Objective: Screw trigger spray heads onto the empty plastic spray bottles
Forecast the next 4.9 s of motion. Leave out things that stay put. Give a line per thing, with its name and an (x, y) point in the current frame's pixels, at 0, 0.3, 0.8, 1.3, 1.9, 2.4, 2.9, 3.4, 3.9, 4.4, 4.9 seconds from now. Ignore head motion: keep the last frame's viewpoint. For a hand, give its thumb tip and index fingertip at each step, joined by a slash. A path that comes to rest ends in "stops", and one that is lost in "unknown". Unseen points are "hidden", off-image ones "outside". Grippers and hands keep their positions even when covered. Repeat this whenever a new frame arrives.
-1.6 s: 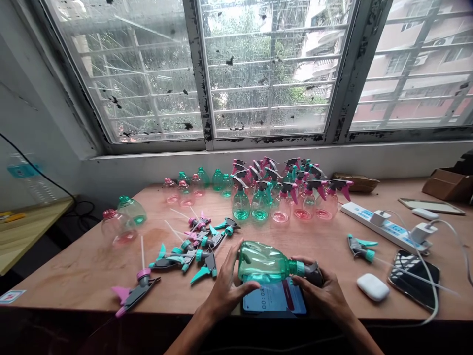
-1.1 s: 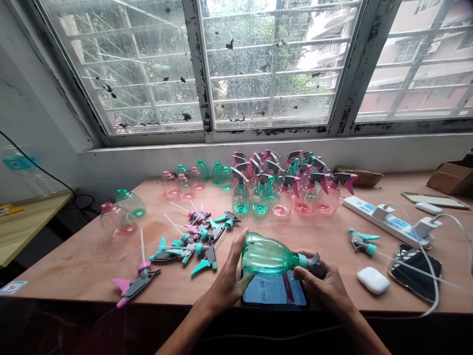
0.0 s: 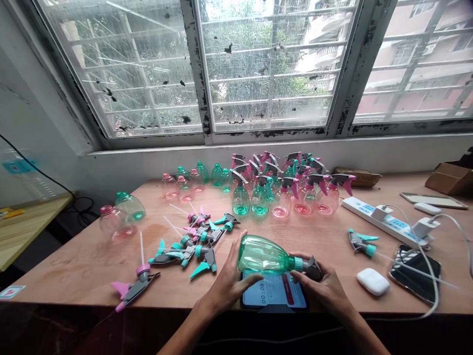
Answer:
left hand: (263, 279)/(243, 231) (261, 278)/(242, 233) (262, 282)/(236, 230) (263, 283)/(243, 232) (259, 276)/(247, 235) (256, 271)/(246, 235) (253, 267)/(244, 234) (256, 274)/(244, 235) (256, 274)/(240, 233) (262, 282)/(241, 233) (261, 280)/(239, 233)

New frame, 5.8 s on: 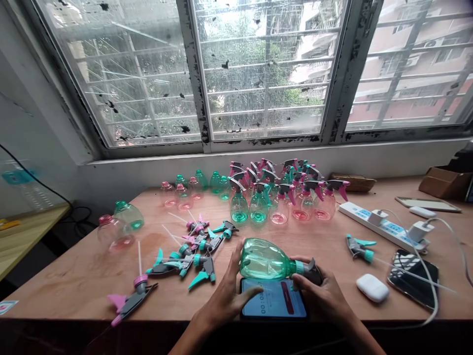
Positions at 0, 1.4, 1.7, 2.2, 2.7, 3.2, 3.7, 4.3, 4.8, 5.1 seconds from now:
left hand: (259, 285)/(240, 241) (261, 290)/(242, 241) (259, 283)/(245, 241) (257, 284)/(243, 243) (261, 292)/(241, 242) (261, 294)/(240, 242) (259, 294)/(239, 241) (260, 291)/(243, 241) (257, 285)/(243, 243) (263, 298)/(242, 242)

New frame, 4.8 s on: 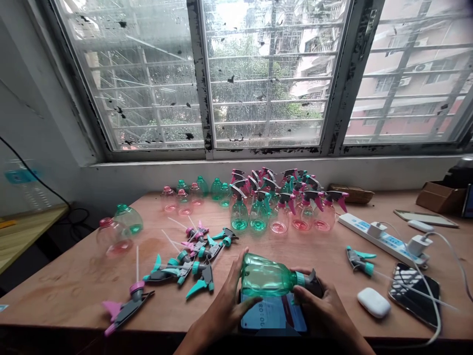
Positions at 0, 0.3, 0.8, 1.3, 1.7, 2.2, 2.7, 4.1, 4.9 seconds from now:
left hand: (257, 296)/(244, 251) (264, 309)/(242, 250) (260, 304)/(245, 251) (262, 304)/(244, 251) (256, 294)/(241, 251) (259, 296)/(240, 248) (261, 300)/(243, 248) (259, 295)/(244, 250) (257, 295)/(245, 252)

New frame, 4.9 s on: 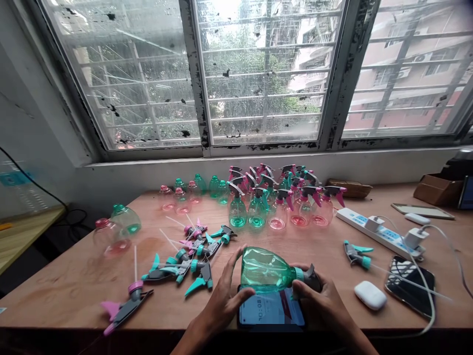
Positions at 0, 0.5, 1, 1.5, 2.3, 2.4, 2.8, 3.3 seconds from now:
green plastic bottle: (266, 270) (269, 266) (269, 262) (272, 272) (265, 273) (262, 276) (260, 290) (260, 274)
gray and teal trigger spray head: (311, 278) (313, 277) (313, 275) (316, 279) (308, 285) (306, 291) (306, 298) (306, 286)
left hand: (255, 292)/(242, 249) (247, 280)/(248, 265) (247, 279)/(250, 264) (252, 294)/(248, 277) (259, 304)/(241, 248) (249, 297)/(239, 246) (258, 318)/(248, 284) (251, 291)/(243, 251)
right hand: (295, 280)/(290, 270) (296, 279)/(292, 274) (296, 275)/(296, 282) (301, 272)/(299, 292) (292, 289)/(288, 279) (289, 300)/(285, 279) (292, 310)/(281, 293) (298, 297)/(301, 282)

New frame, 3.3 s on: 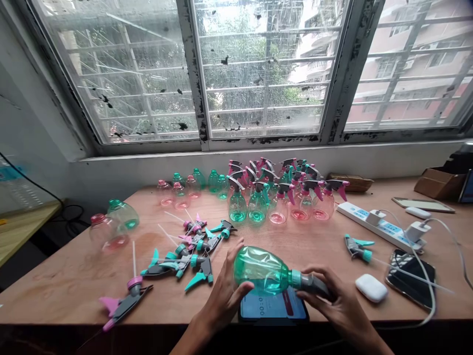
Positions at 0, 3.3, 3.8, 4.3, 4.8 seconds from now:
green plastic bottle: (262, 270) (336, 220) stops
gray and teal trigger spray head: (310, 283) (354, 197) stops
pale green plastic bottle: (124, 215) (216, 343) (234, 299) (246, 269) (249, 247)
gray and teal trigger spray head: (356, 248) hidden (384, 283) (434, 277) (293, 250)
left hand: (253, 286)/(244, 246) (217, 293)/(223, 252) unknown

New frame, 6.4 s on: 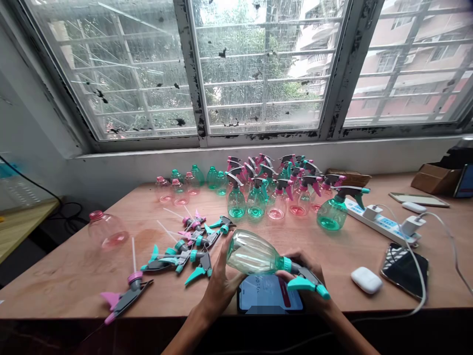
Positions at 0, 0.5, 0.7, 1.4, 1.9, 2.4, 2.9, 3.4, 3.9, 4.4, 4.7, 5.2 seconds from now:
left hand: (247, 267)/(232, 233) (249, 263)/(238, 235) (245, 257)/(236, 234) (253, 271)/(236, 234) (255, 274)/(237, 234) (255, 276)/(236, 234) (255, 275)/(237, 233) (251, 275)/(237, 235) (254, 276)/(230, 233) (256, 279)/(234, 233) (255, 275)/(233, 232) (253, 274)/(233, 233)

